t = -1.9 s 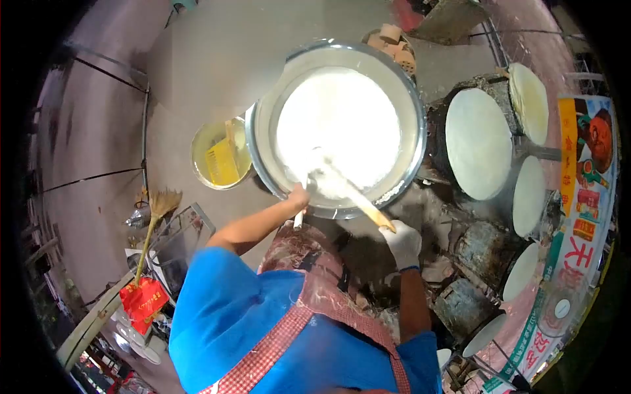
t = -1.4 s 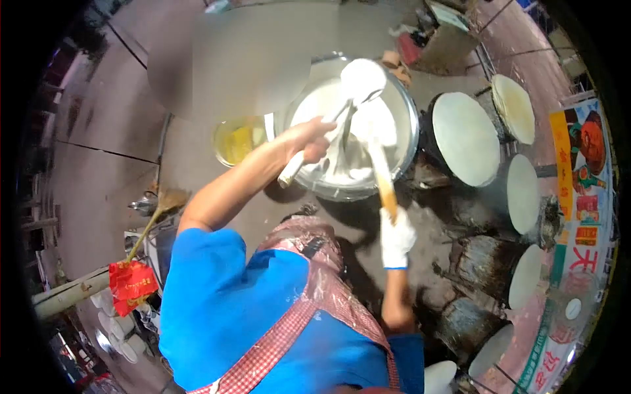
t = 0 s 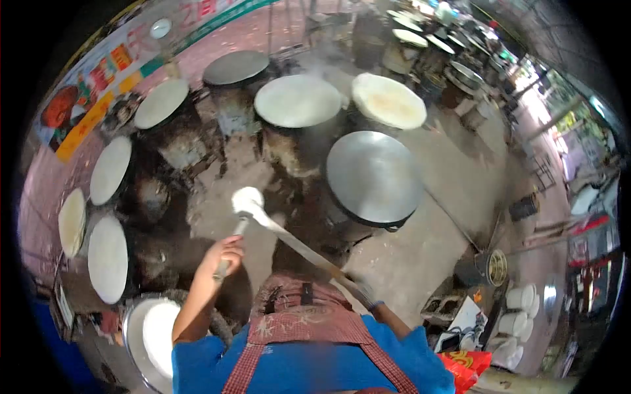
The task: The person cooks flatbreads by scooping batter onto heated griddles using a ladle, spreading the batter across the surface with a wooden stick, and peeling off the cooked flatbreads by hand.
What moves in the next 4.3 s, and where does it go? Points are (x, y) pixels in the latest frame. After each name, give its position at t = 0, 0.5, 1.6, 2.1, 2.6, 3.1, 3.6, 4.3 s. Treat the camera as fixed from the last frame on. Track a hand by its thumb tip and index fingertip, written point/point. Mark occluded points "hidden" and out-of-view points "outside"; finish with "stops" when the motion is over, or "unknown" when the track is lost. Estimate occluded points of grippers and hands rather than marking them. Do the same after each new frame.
metal ladle with white handle: (240, 227) (393, 157) (311, 161) (295, 169) (274, 191) (265, 202) (263, 205) (255, 217)
long flat wooden spreading stick: (308, 253) (412, 190) (397, 169) (392, 161) (395, 167) (406, 145) (383, 153) (392, 183)
left hand: (234, 236)/(231, 240) (380, 173)/(382, 157) (282, 184)/(292, 167) (280, 196)/(282, 177) (274, 219)/(268, 204) (268, 231)/(260, 216) (269, 235)/(256, 221) (264, 243)/(248, 231)
right hand: (339, 278)/(342, 279) (407, 242)/(415, 236) (394, 195)/(395, 197) (401, 196)/(398, 196) (418, 195)/(416, 200) (421, 175)/(417, 177) (414, 177)/(414, 181) (425, 195)/(420, 196)

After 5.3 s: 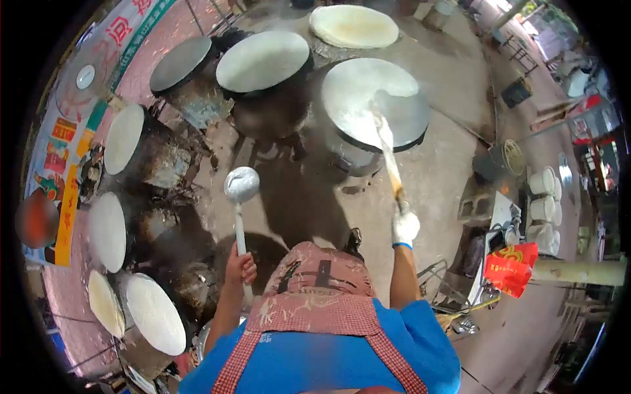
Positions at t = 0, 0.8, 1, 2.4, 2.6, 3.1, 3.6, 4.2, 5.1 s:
metal ladle with white handle: (240, 222) (265, 214) (276, 207) (275, 203) (279, 193) (335, 111) (307, 147) (252, 331) (270, 359)
long flat wooden spreading stick: (390, 163) (418, 133) (381, 158) (410, 111) (415, 109) (425, 128) (354, 130) (204, 269) (257, 339)
left hand: (247, 255)/(240, 237) (263, 252)/(272, 236) (271, 244)/(279, 230) (273, 224)/(279, 213) (275, 212)/(278, 215) (342, 125)/(339, 124) (310, 163)/(309, 165) (268, 329)/(267, 326) (270, 359)/(274, 357)
right hand: (392, 202)/(396, 202) (422, 172)/(423, 170) (403, 183)/(404, 179) (420, 143)/(417, 145) (424, 133)/(425, 134) (431, 174)/(433, 175) (386, 181)/(394, 165) (242, 242)/(244, 239) (250, 319)/(245, 310)

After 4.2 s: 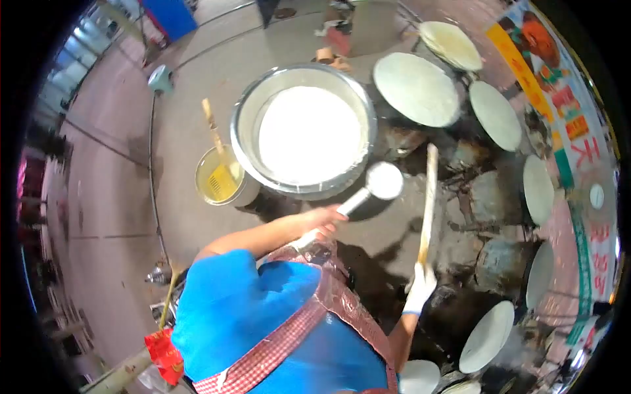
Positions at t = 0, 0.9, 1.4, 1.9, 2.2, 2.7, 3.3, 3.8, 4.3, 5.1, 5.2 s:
metal ladle with white handle: (355, 200) (301, 155) (232, 34) (261, 63) (370, 45) (539, 193) (563, 275) (566, 271) (555, 233) (555, 226) (555, 224)
long flat wooden spreading stick: (429, 209) (328, 165) (333, 27) (341, 84) (414, 100) (527, 222) (545, 307) (553, 287) (546, 291) (557, 276) (555, 291)
left hand: (345, 219)/(346, 215) (300, 154)/(299, 160) (234, 43)/(234, 48) (265, 72)/(258, 75) (369, 78)/(368, 72) (531, 195)/(534, 201) (558, 275)/(558, 273) (560, 263)/(565, 265) (548, 223)/(554, 225) (550, 226)/(552, 220) (550, 226)/(551, 219)
right hand: (418, 265)/(417, 264) (354, 188)/(363, 190) (396, 70)/(400, 60) (378, 112)/(379, 115) (437, 154)/(433, 156) (518, 261)/(513, 262) (535, 313)/(536, 316) (545, 294)/(542, 298) (541, 286)/(539, 288) (550, 291)/(547, 290) (548, 301)/(545, 299)

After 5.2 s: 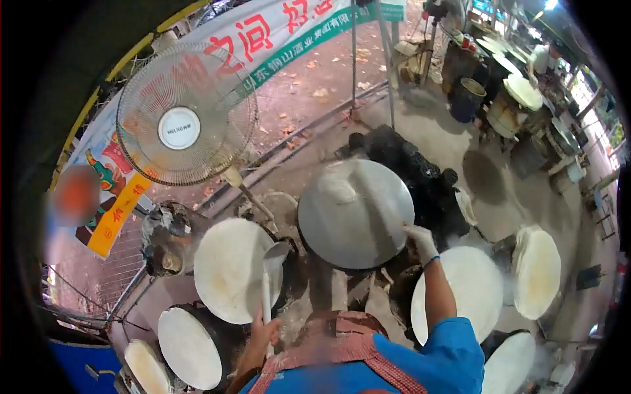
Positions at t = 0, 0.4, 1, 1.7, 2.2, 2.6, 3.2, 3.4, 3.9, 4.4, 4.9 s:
metal ladle with white handle: (267, 283) (270, 296) (265, 306) (263, 319) (245, 325) (237, 336) (248, 338) (255, 336) (265, 320) (261, 322) (250, 324)
long flat wooden spreading stick: (381, 200) (382, 180) (349, 222) (352, 198) (403, 292) (366, 273) (349, 292) (381, 244) (365, 277) (360, 239) (397, 229)
left hand: (278, 322)/(264, 300) (283, 333)/(270, 312) (279, 340)/(265, 322) (280, 352)/(265, 334) (251, 358)/(243, 339) (239, 368)/(237, 351) (243, 366)/(247, 367) (248, 363)/(249, 375) (261, 349)/(262, 338) (258, 353)/(258, 338) (250, 348)/(252, 335)
right hand: (402, 227)/(399, 230) (400, 212)/(399, 219) (391, 232)/(387, 229) (386, 218)/(383, 215) (408, 324)/(408, 316) (361, 316)/(369, 309) (363, 309)/(368, 303) (380, 292)/(380, 284) (378, 306)/(383, 299) (376, 258)/(376, 255) (397, 268)/(396, 264)

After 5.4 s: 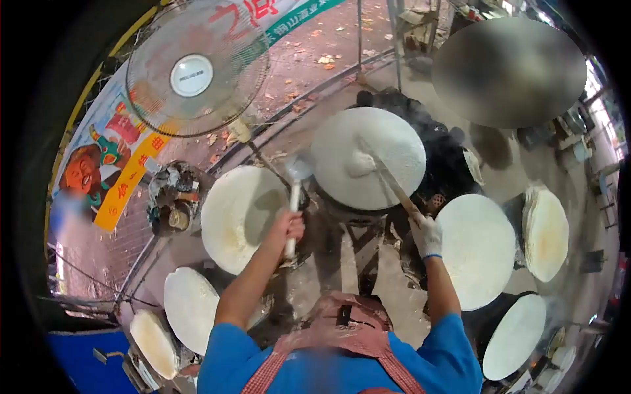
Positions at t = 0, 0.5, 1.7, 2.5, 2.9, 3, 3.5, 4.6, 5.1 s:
metal ladle with white handle: (295, 197) (295, 229) (209, 283) (189, 338) (224, 342) (218, 327) (225, 269) (264, 375) outside
long flat wooden spreading stick: (389, 179) (358, 201) (235, 273) (242, 268) (268, 259) (268, 239) (254, 257) (241, 255) (242, 299)
left hand: (298, 212)/(289, 221) (303, 247)/(304, 243) (219, 281)/(219, 283) (199, 352)/(196, 346) (229, 346)/(234, 348) (222, 327)/(228, 335) (234, 269)/(233, 271) (274, 384)/(278, 387) outside
right hand: (417, 218)/(419, 214) (389, 260)/(392, 250) (274, 291)/(274, 282) (278, 290)/(279, 281) (309, 281)/(309, 268) (311, 272)/(311, 260) (294, 275)/(293, 266) (283, 275)/(279, 267) (281, 305)/(277, 291)

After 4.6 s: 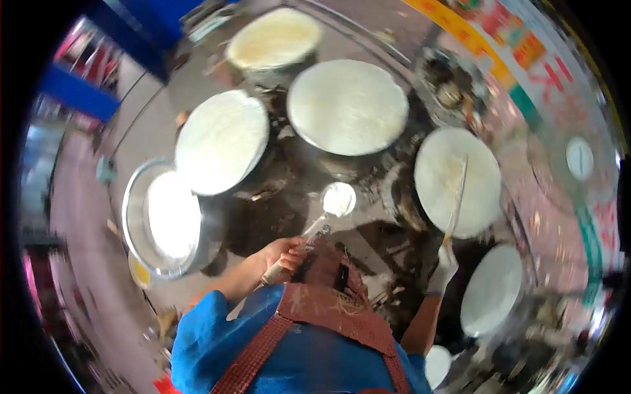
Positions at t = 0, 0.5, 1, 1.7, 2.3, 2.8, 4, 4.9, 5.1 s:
metal ladle with white handle: (317, 226) (256, 249) (237, 238) (257, 238) (241, 237) (224, 220) (210, 234) (209, 274) (216, 273)
long flat wooden spreading stick: (457, 202) (404, 191) (321, 195) (363, 198) (277, 129) outside (306, 19) (301, 140) (292, 168)
large thin round flatbread: (347, 107) (347, 107) (347, 107) (347, 107) (344, 103) (366, 37) (262, 38) (246, 49) (246, 49)
left hand: (304, 237)/(305, 247) (250, 265)/(255, 266) (231, 252)/(231, 256) (252, 258)/(261, 251) (233, 255)/(231, 262) (218, 242)/(218, 243) (213, 255)/(221, 244) (213, 290)/(218, 280) (220, 289)/(225, 277)
right hand: (442, 249)/(444, 241) (406, 242)/(417, 235) (345, 252)/(350, 241) (376, 258)/(380, 251) (324, 146)/(328, 136) (374, 9)/(381, 5) (306, 35)/(316, 40) (336, 170)/(344, 157) (336, 180)/(337, 165)

